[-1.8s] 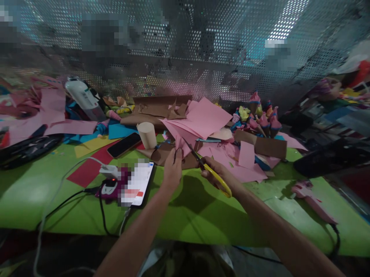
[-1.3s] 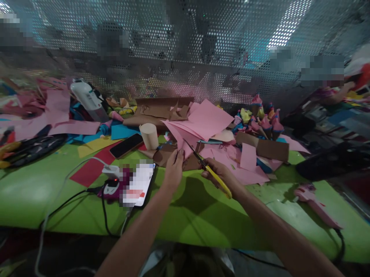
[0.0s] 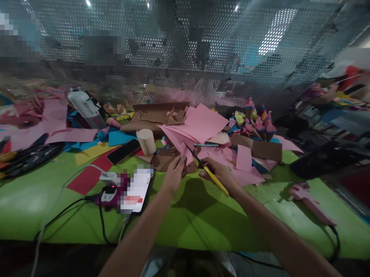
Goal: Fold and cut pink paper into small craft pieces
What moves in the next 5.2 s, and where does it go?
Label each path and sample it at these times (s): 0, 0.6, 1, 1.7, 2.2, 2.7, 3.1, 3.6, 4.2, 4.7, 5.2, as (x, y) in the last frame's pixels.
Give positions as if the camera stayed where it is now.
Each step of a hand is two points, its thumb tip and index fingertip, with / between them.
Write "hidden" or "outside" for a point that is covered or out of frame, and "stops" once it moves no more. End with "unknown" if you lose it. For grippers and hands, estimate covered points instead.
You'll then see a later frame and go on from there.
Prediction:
yellow and red handled scissors: (206, 169) (206, 170) (211, 165) (206, 170) (205, 171) (214, 165) (223, 164) (234, 164) stops
pink paper triangle: (186, 153) (186, 153) (186, 153) (189, 154) (188, 154) (187, 154) (189, 154) (202, 158) (200, 159) stops
left hand: (189, 156)/(187, 164) (190, 157)/(187, 164) (188, 156)/(185, 160) (192, 158)/(188, 164) (191, 158)/(187, 164) (190, 157)/(184, 163) (192, 160)/(186, 164) (201, 167)/(197, 173) (197, 163)/(191, 169) (198, 163)/(196, 162) (197, 162)/(196, 162)
right hand: (196, 172)/(200, 170) (195, 172)/(199, 170) (201, 168)/(204, 166) (196, 172)/(201, 170) (194, 172)/(197, 169) (207, 164)/(209, 159) (223, 161)/(219, 157) (204, 161)/(208, 163) (204, 165)/(201, 164) (206, 161)/(206, 162) (206, 162)/(204, 161)

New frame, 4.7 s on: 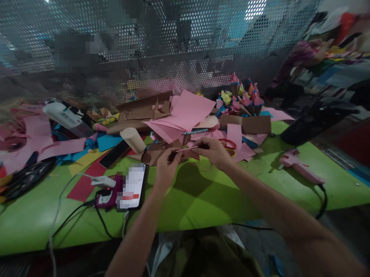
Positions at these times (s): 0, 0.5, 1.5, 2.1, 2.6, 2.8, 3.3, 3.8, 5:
pink paper triangle: (186, 150) (186, 150) (189, 147) (189, 149) (184, 148) (169, 144) (169, 147) (195, 160) (185, 154)
left hand: (183, 153)/(182, 152) (182, 152)/(182, 152) (181, 153)/(183, 154) (182, 153)/(182, 154) (178, 150)/(175, 155) (161, 146)/(160, 151) (159, 146)/(158, 149) (186, 154)/(183, 156) (178, 151)/(177, 152)
right hand: (191, 149)/(192, 150) (191, 150)/(191, 149) (193, 148)/(192, 148) (190, 150)/(196, 153) (193, 147)/(193, 149) (198, 142)/(199, 146) (188, 167)/(180, 155) (201, 185)/(198, 168) (201, 206)/(193, 184)

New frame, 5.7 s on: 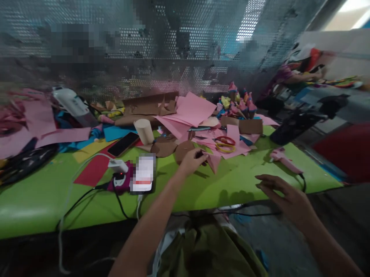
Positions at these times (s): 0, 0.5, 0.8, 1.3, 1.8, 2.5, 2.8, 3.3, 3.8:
pink paper triangle: (213, 162) (207, 158) (205, 152) (204, 145) (202, 145) (207, 149) (211, 151) (202, 146) (198, 147)
pink hot glue gun: (284, 161) (284, 161) (284, 161) (281, 156) (299, 151) (234, 144) (226, 141) (226, 146) (218, 151)
left hand: (208, 157)/(205, 156) (203, 153)/(200, 154) (201, 149)/(199, 150) (200, 146)/(195, 145) (199, 145)/(195, 146) (202, 147)/(198, 150) (206, 150)/(203, 153) (200, 147)/(197, 151) (199, 147)/(196, 152)
right hand: (260, 186)/(257, 179) (281, 171)/(282, 162) (281, 169)/(283, 159) (282, 164)/(282, 157) (294, 160)/(296, 149) (222, 151)/(224, 147) (211, 147)/(217, 147) (220, 148)/(219, 155) (210, 157)/(213, 165)

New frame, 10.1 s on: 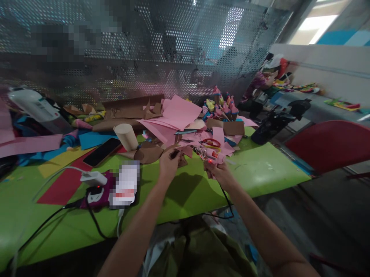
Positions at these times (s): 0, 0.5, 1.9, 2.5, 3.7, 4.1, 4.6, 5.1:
right hand: (202, 161)/(206, 170) (203, 161)/(207, 169) (205, 160)/(209, 169) (203, 161)/(207, 170) (205, 160)/(209, 169) (199, 162)/(204, 171) (195, 164)/(200, 171) (195, 165)/(200, 172)

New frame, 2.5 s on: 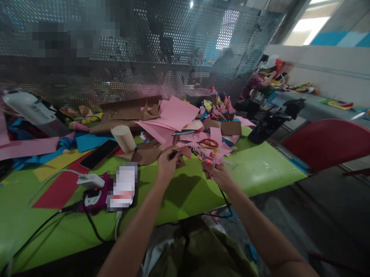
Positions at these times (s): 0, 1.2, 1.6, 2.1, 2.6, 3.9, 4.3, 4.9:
pink paper triangle: (185, 152) (186, 151) (185, 152) (183, 152) (183, 152) (180, 146) (178, 144) (174, 143)
pink hot glue gun: (209, 156) (212, 156) (206, 157) (202, 158) (202, 158) (266, 152) (267, 151) (266, 157)
left hand: (182, 153)/(181, 155) (182, 152)/(181, 155) (182, 153)/(181, 156) (181, 154)/(182, 156) (182, 155)/(182, 157) (179, 149)/(175, 148) (175, 148)/(171, 146) (171, 147)/(169, 148)
right hand: (201, 162)/(205, 170) (203, 161)/(207, 170) (197, 163)/(202, 172) (193, 165)/(198, 172) (193, 165)/(198, 172) (259, 146)/(258, 153) (259, 147)/(263, 160) (270, 150)/(273, 155)

